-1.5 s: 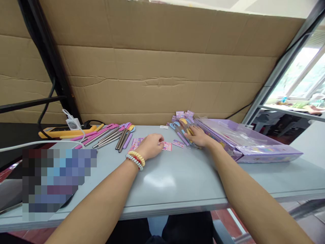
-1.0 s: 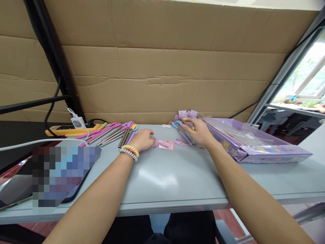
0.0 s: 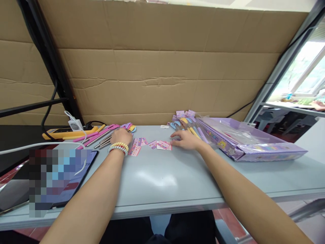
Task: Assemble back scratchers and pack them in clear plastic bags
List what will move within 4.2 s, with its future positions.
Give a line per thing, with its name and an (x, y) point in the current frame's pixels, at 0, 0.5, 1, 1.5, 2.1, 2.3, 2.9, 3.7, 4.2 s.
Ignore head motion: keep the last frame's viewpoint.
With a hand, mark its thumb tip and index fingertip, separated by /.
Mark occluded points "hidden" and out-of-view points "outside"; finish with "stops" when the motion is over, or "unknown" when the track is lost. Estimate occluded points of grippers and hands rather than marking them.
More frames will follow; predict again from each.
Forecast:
pink back scratcher with metal shaft: hidden hidden hidden hidden hidden hidden hidden (152, 123) (162, 129)
clear plastic bag: hidden hidden hidden hidden (223, 129) (221, 124) (221, 118) (198, 123) (192, 125)
purple back scratcher with metal shaft: hidden hidden hidden (135, 124) (139, 132) (139, 134) (138, 138) stops
left hand: (130, 134)/(124, 134) (131, 134)/(125, 133) (131, 134)/(126, 133) (133, 128)/(135, 125) (139, 138)/(139, 136) (138, 138)/(138, 138) (129, 136)/(127, 135) (149, 128)/(150, 127) (160, 133)/(160, 137)
right hand: (171, 142)/(170, 138) (198, 124)/(200, 122) (206, 127)/(211, 126) (211, 127)/(218, 129) (213, 125)/(220, 124) (213, 119)/(221, 113) (217, 113)/(217, 111) (185, 126)/(184, 121) (170, 137)/(167, 131)

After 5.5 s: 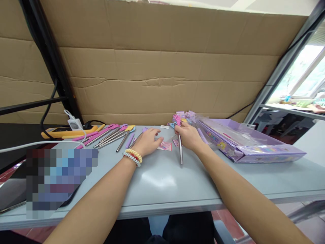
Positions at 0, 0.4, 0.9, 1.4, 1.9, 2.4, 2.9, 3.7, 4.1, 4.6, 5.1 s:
pink back scratcher with metal shaft: (180, 140) (174, 142) (170, 136) (170, 146) (179, 134) (176, 138) (177, 137) (174, 143) (178, 132) (180, 134) (169, 136)
clear plastic bag: (184, 129) (173, 115) (173, 108) (148, 103) (146, 102) (149, 109) (156, 110) (149, 119) (131, 111) (130, 107) (123, 108)
left hand: (162, 138)/(161, 133) (171, 145)/(168, 137) (163, 141)/(166, 130) (149, 121)/(156, 122) (154, 121)/(157, 121) (164, 136)/(161, 124) (164, 137)/(166, 132) (166, 139)/(163, 135) (157, 131)/(155, 131) (155, 130)/(153, 129) (150, 123)/(153, 126)
right hand: (181, 134)/(177, 135) (173, 136)/(171, 138) (164, 138)/(164, 134) (161, 144)/(166, 140) (170, 125)/(172, 135) (163, 138)/(174, 136) (165, 139)/(176, 134) (169, 146)/(173, 138) (177, 128)/(180, 126) (172, 129)/(174, 126) (167, 139)/(167, 138)

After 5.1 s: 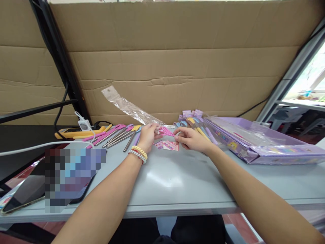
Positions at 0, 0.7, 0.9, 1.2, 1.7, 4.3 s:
pink back scratcher with metal shaft: (177, 136) (178, 134) (179, 134) (177, 138) (178, 131) (181, 129)
clear plastic bag: (130, 108) (135, 117) (135, 113) (132, 105) (146, 116) (171, 137)
left hand: (157, 123)/(160, 125) (161, 121)/(165, 127) (166, 123)/(170, 130) (166, 124)/(166, 129) (157, 121)/(159, 127) (136, 133)/(133, 132)
right hand: (174, 138)/(174, 138) (175, 133)/(179, 137) (175, 132)/(178, 136) (173, 134)/(175, 139) (177, 133)/(183, 138) (179, 133)/(190, 138)

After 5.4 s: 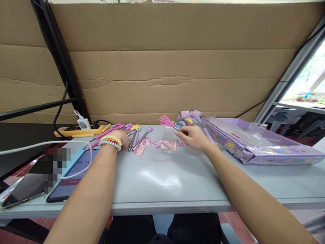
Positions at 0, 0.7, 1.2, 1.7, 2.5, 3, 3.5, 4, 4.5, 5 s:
pink back scratcher with metal shaft: (179, 129) (194, 122) (194, 122) (194, 122) (188, 124) (185, 123) (180, 132) (174, 137) (175, 127) (174, 135)
pink handle grip: hidden (159, 135) (161, 135) (161, 134) (159, 134) (156, 133) (150, 131) (143, 145) (147, 126) (148, 136)
left hand: (124, 145)/(125, 142) (161, 137)/(158, 140) (165, 136)/(163, 141) (166, 134)/(169, 132) (166, 134)/(163, 139) (164, 132)/(159, 139) (158, 132)/(152, 135) (145, 121)/(143, 130) (144, 121)/(141, 126) (150, 136)/(144, 139)
right hand: (176, 133)/(187, 138) (188, 119)/(186, 124) (191, 118)/(185, 123) (190, 119)/(185, 123) (185, 122)/(181, 128) (203, 112)/(192, 121) (188, 126)/(191, 128) (187, 131)/(191, 128) (190, 128)/(197, 125) (189, 127)/(191, 130)

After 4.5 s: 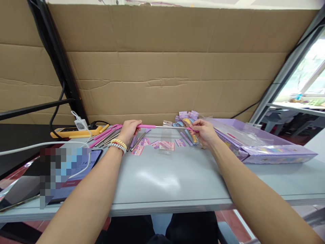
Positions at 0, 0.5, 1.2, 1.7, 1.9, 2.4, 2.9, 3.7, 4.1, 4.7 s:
pink back scratcher with metal shaft: (173, 127) (172, 135) (175, 134) (167, 137) (169, 137) (170, 136) (167, 141) (170, 138) (167, 141) (167, 142)
pink handle grip: (145, 127) (146, 136) (162, 134) (150, 138) (152, 137) (154, 136) (150, 140) (158, 137) (155, 140) (157, 140)
left hand: (142, 122)/(140, 127) (148, 137)/(142, 139) (164, 136)/(159, 139) (151, 137)/(144, 139) (153, 137)/(150, 141) (154, 137)/(153, 139) (153, 140)/(147, 144) (154, 133)/(149, 139) (152, 135)/(147, 140) (151, 135)/(148, 141)
right hand: (188, 128)/(195, 125) (187, 127)/(189, 130) (179, 129)/(185, 132) (172, 139)/(168, 140) (174, 138)/(171, 141) (175, 138)/(172, 140) (173, 143)/(171, 145) (173, 136)/(184, 143) (170, 137)/(183, 145) (169, 134)/(181, 148)

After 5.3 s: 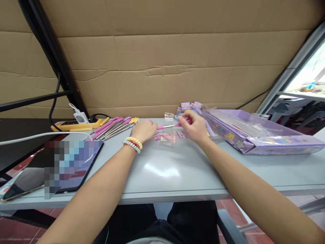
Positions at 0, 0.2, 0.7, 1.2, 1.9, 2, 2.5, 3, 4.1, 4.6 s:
pink back scratcher with metal shaft: (170, 126) (170, 116) (192, 117) (181, 135) (181, 126) (181, 124) (189, 117) (187, 119) (178, 126) (181, 128)
clear plastic bag: (169, 129) (169, 129) (167, 128) (167, 129) (163, 123) (162, 121) (168, 126) (168, 123) (149, 108) (156, 115)
pink handle grip: (158, 128) (160, 123) (192, 133) (195, 148) (189, 143) (189, 142) (189, 135) (188, 134) hidden hidden
left hand: (153, 123)/(151, 132) (158, 120)/(158, 132) (169, 141)/(169, 136) (167, 146)/(168, 144) (169, 137)/(173, 140) (171, 139)/(174, 141) (172, 130)/(164, 133) (171, 131)/(169, 118) (151, 106)/(156, 108) (165, 116)/(165, 117)
right hand: (178, 118)/(182, 120) (177, 118)/(178, 117) (186, 110)/(188, 119) (169, 138)/(176, 140) (171, 135)/(180, 130) (172, 134)/(181, 129) (176, 126)/(189, 124) (174, 129)/(186, 124) (171, 128)/(179, 136) (172, 129)/(182, 134)

